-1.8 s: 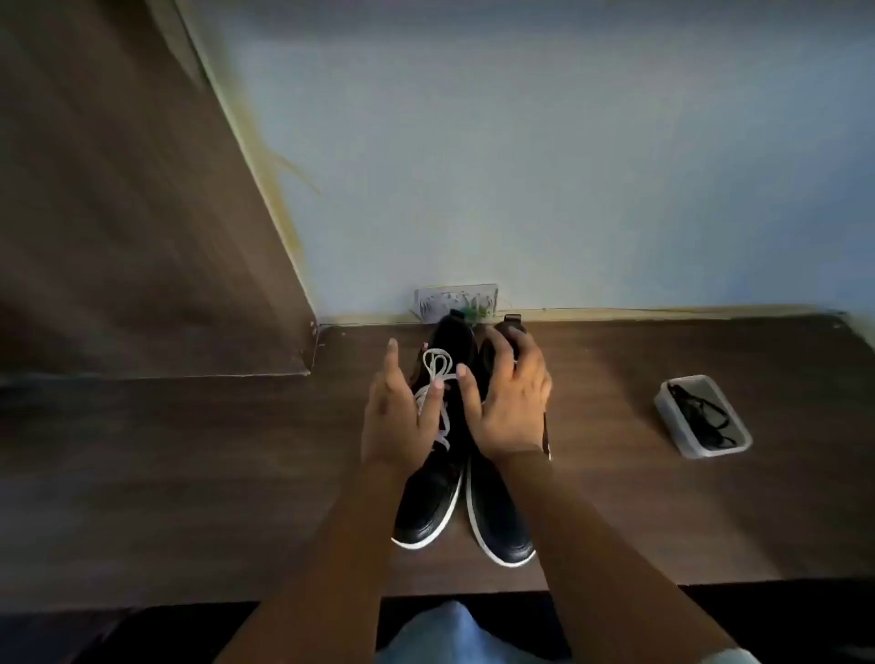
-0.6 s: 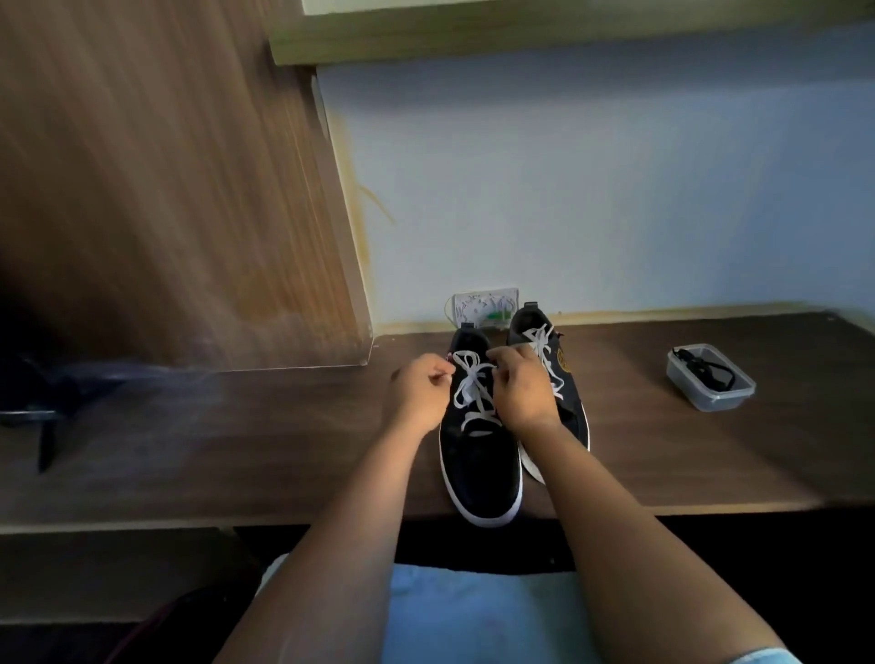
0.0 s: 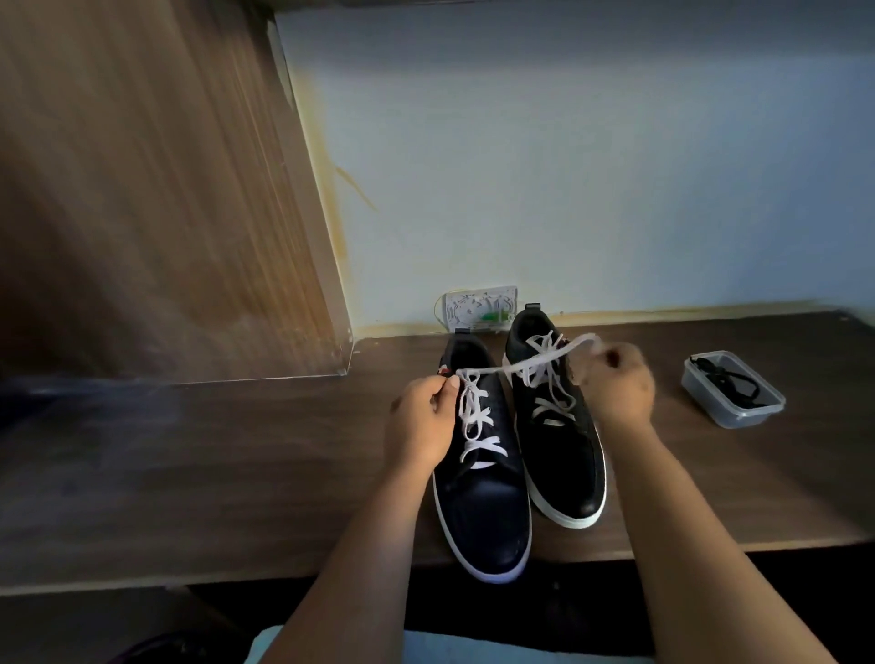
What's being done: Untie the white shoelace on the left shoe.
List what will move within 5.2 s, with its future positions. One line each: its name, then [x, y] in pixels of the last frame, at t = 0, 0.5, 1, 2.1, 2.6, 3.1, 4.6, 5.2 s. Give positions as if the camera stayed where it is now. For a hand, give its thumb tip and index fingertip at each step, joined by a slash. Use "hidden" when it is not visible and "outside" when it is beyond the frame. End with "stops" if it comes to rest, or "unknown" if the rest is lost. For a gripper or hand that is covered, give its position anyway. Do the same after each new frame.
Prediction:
white shoelace: [479, 404] [476, 410] [465, 411] [468, 398] [465, 417] [476, 420] stops
left hand: [452, 376]/[454, 397] [444, 382]/[445, 389] [318, 363]/[334, 379] [348, 362]/[352, 366] [430, 373]/[439, 402] [464, 400]/[442, 386] [467, 401]/[467, 393] [459, 390]/[469, 392]
right hand: [602, 351]/[597, 352] [503, 373]/[501, 365] [505, 384]/[504, 383] [523, 372]/[526, 372] [450, 446]/[430, 448] [493, 399]/[477, 391] [484, 398]/[481, 389] [483, 395]/[483, 392]

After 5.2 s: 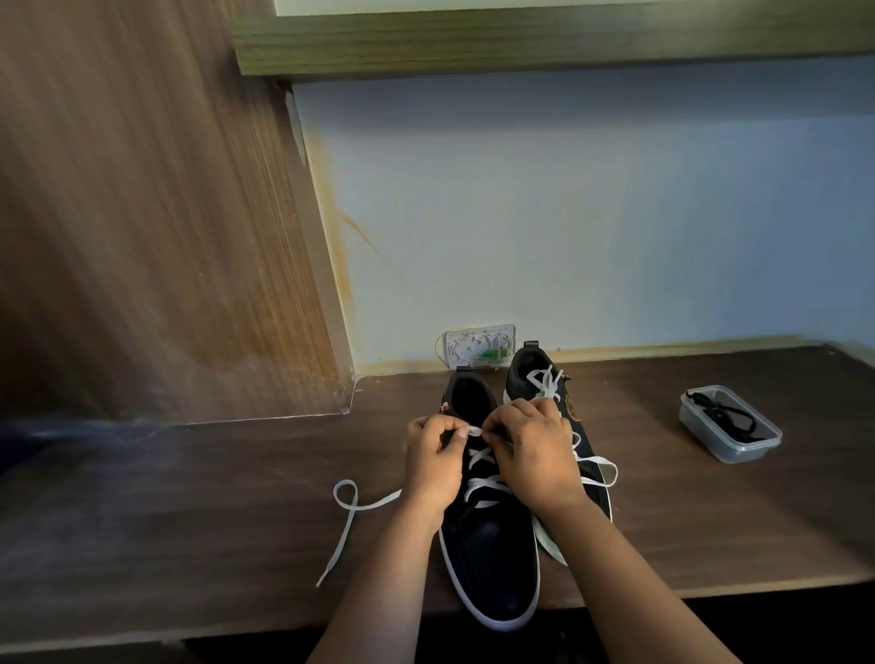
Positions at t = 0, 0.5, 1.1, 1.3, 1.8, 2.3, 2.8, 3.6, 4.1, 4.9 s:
white shoelace: [480, 455] [480, 443] [484, 435] [484, 435] [482, 466] [482, 466] [475, 465] [485, 455] [484, 454] [473, 470]
left hand: [462, 429]/[473, 430] [481, 440]/[475, 435] [423, 416]/[430, 416] [325, 388]/[343, 399] [413, 451]/[390, 447] [467, 414]/[461, 429] [453, 437]/[436, 427] [454, 435]/[444, 432] stops
right hand: [486, 433]/[487, 430] [485, 444]/[480, 422] [551, 392]/[539, 394] [643, 377]/[622, 380] [549, 432]/[522, 404] [482, 429]/[491, 431] [476, 436]/[468, 427] [529, 377]/[529, 389] [538, 374]/[519, 381] [467, 442]/[456, 433]

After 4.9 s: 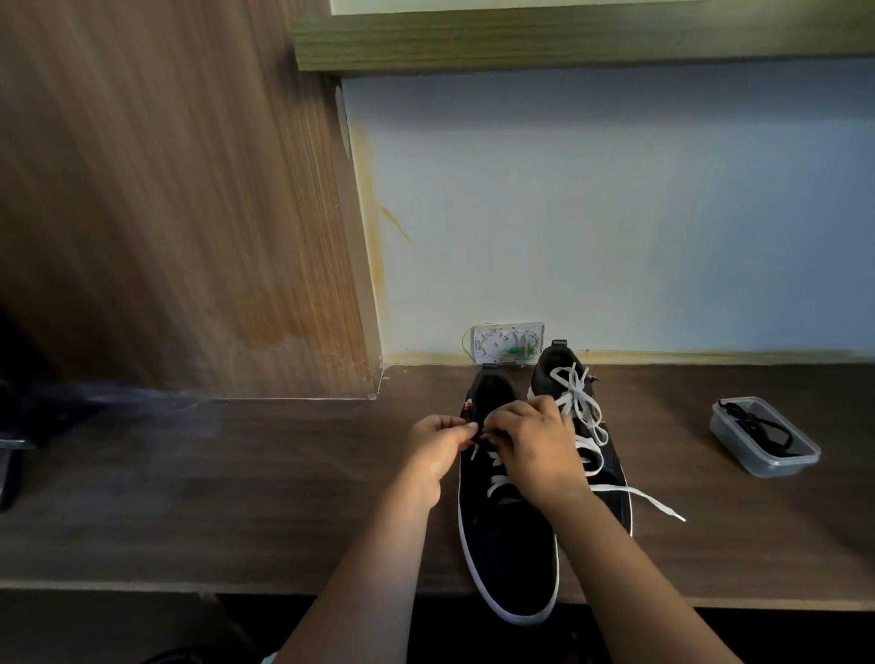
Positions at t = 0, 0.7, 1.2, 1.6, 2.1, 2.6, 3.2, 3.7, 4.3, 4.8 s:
white shoelace: [495, 461] [503, 459] [517, 478] [502, 442] [520, 464] [515, 469] [488, 455] [502, 465] [518, 449] [504, 472]
left hand: [477, 425]/[471, 425] [403, 395]/[402, 391] [519, 426]/[517, 421] [444, 384]/[459, 391] [501, 427]/[510, 430] [506, 428]/[508, 412] [419, 401]/[412, 438] [502, 450]/[484, 433] [488, 442]/[474, 479] [491, 446]/[495, 452]
right hand: [490, 434]/[480, 424] [545, 401]/[515, 386] [562, 427]/[520, 424] [573, 433]/[525, 423] [570, 431]/[528, 422] [561, 425]/[522, 420] [518, 417]/[511, 409] [504, 439]/[499, 439] [748, 365]/[722, 411] [512, 427]/[487, 417]

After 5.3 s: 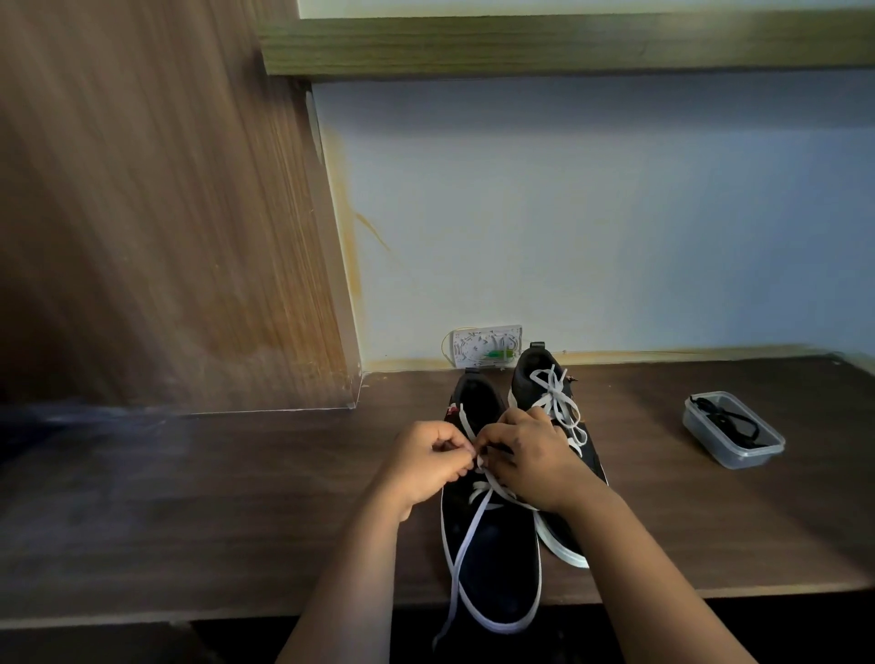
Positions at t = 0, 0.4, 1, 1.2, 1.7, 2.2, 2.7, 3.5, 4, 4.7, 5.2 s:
white shoelace: [485, 479] [488, 478] [492, 463] [488, 468] [492, 464] [483, 459] [489, 451] [477, 473] [488, 464] [490, 480] [488, 469]
left hand: [465, 459]/[473, 459] [476, 461]/[477, 451] [477, 439]/[476, 442] [480, 437]/[488, 428] [479, 456]/[483, 441] [479, 412]/[482, 405] [447, 387]/[461, 389] [345, 438]/[325, 435] [470, 388]/[474, 405] [496, 465]/[494, 455] [484, 424]/[487, 434]
right hand: [481, 450]/[469, 443] [484, 456]/[499, 449] [554, 413]/[563, 388] [492, 451]/[475, 437] [493, 429]/[490, 428] [475, 446]/[469, 450] [486, 410]/[477, 387] [510, 462]/[516, 444] [512, 380]/[519, 403] [507, 455]/[499, 450] [509, 452]/[497, 441]

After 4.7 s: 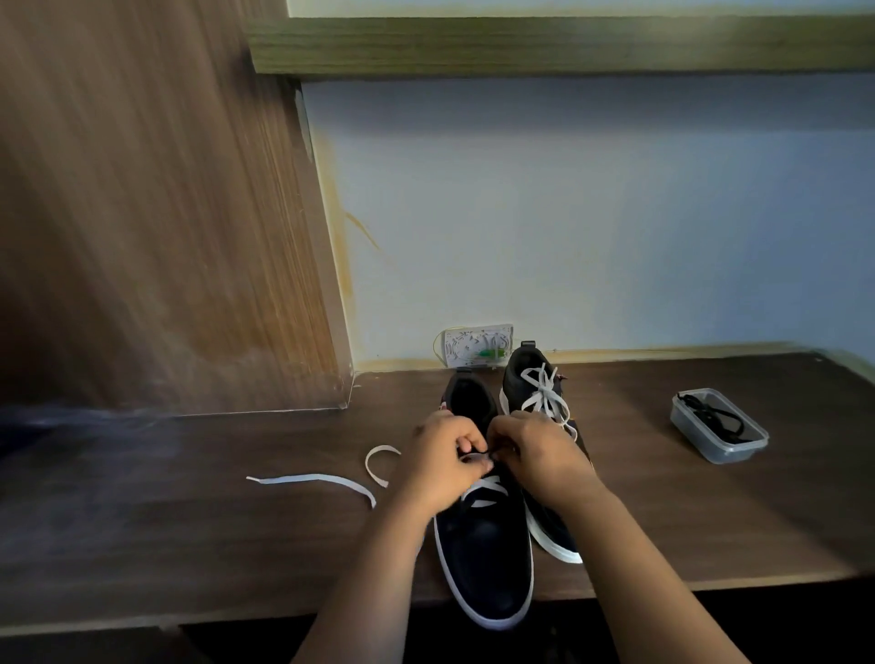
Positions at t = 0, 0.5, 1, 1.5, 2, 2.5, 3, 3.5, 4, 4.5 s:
white shoelace: [481, 478] [480, 467] [481, 468] [485, 464] [494, 465] [494, 471] [500, 463] [483, 485] [482, 491] [494, 484]
left hand: [488, 463]/[485, 453] [475, 422]/[478, 432] [468, 428]/[487, 425] [485, 415]/[498, 413] [492, 434]/[500, 441] [484, 419]/[496, 402] [491, 434]/[506, 421] [470, 448]/[446, 454] [474, 441]/[469, 473] [473, 433]/[447, 453]
right hand: [498, 453]/[490, 449] [500, 450]/[489, 439] [500, 442]/[497, 439] [504, 436]/[494, 415] [495, 410]/[484, 406] [490, 442]/[489, 434] [510, 386]/[506, 385] [563, 428]/[552, 426] [510, 448]/[524, 486] [548, 426]/[570, 426]

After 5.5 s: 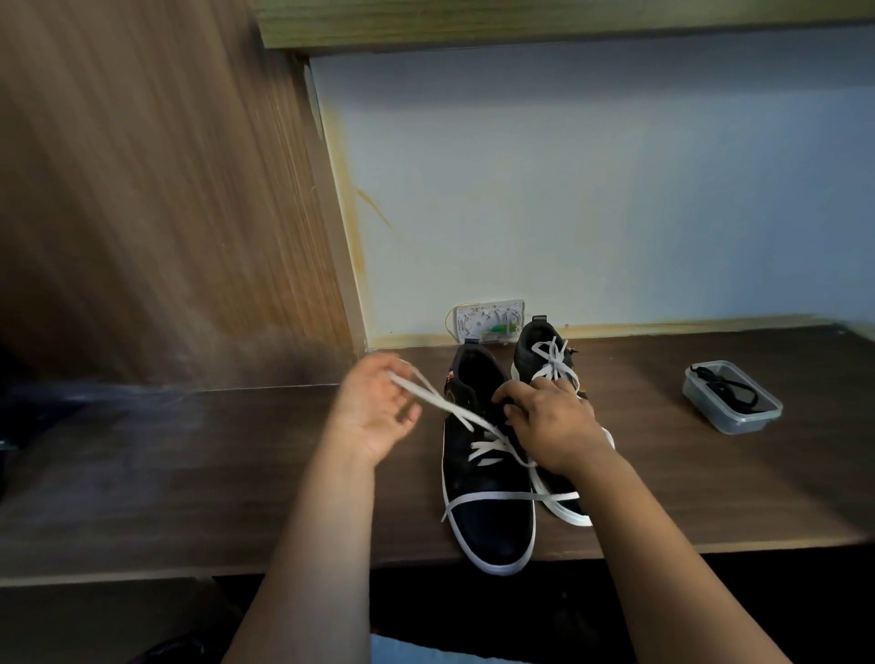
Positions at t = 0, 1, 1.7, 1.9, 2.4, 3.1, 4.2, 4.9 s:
white shoelace: [483, 431] [489, 450] [494, 446] [518, 429] [509, 449] [513, 445] [512, 443] [497, 439]
left hand: [402, 362]/[403, 371] [450, 413]/[457, 419] [454, 412]/[464, 419] [457, 410]/[467, 421] [497, 376]/[513, 379] [505, 427]/[505, 427] [508, 423]/[507, 421] [492, 408]/[493, 396]
right hand: [507, 401]/[495, 394] [502, 431]/[471, 432] [491, 394]/[490, 399] [575, 320]/[568, 324] [498, 350]/[492, 370] [550, 418]/[507, 400] [554, 417]/[516, 402] [552, 417]/[515, 404]

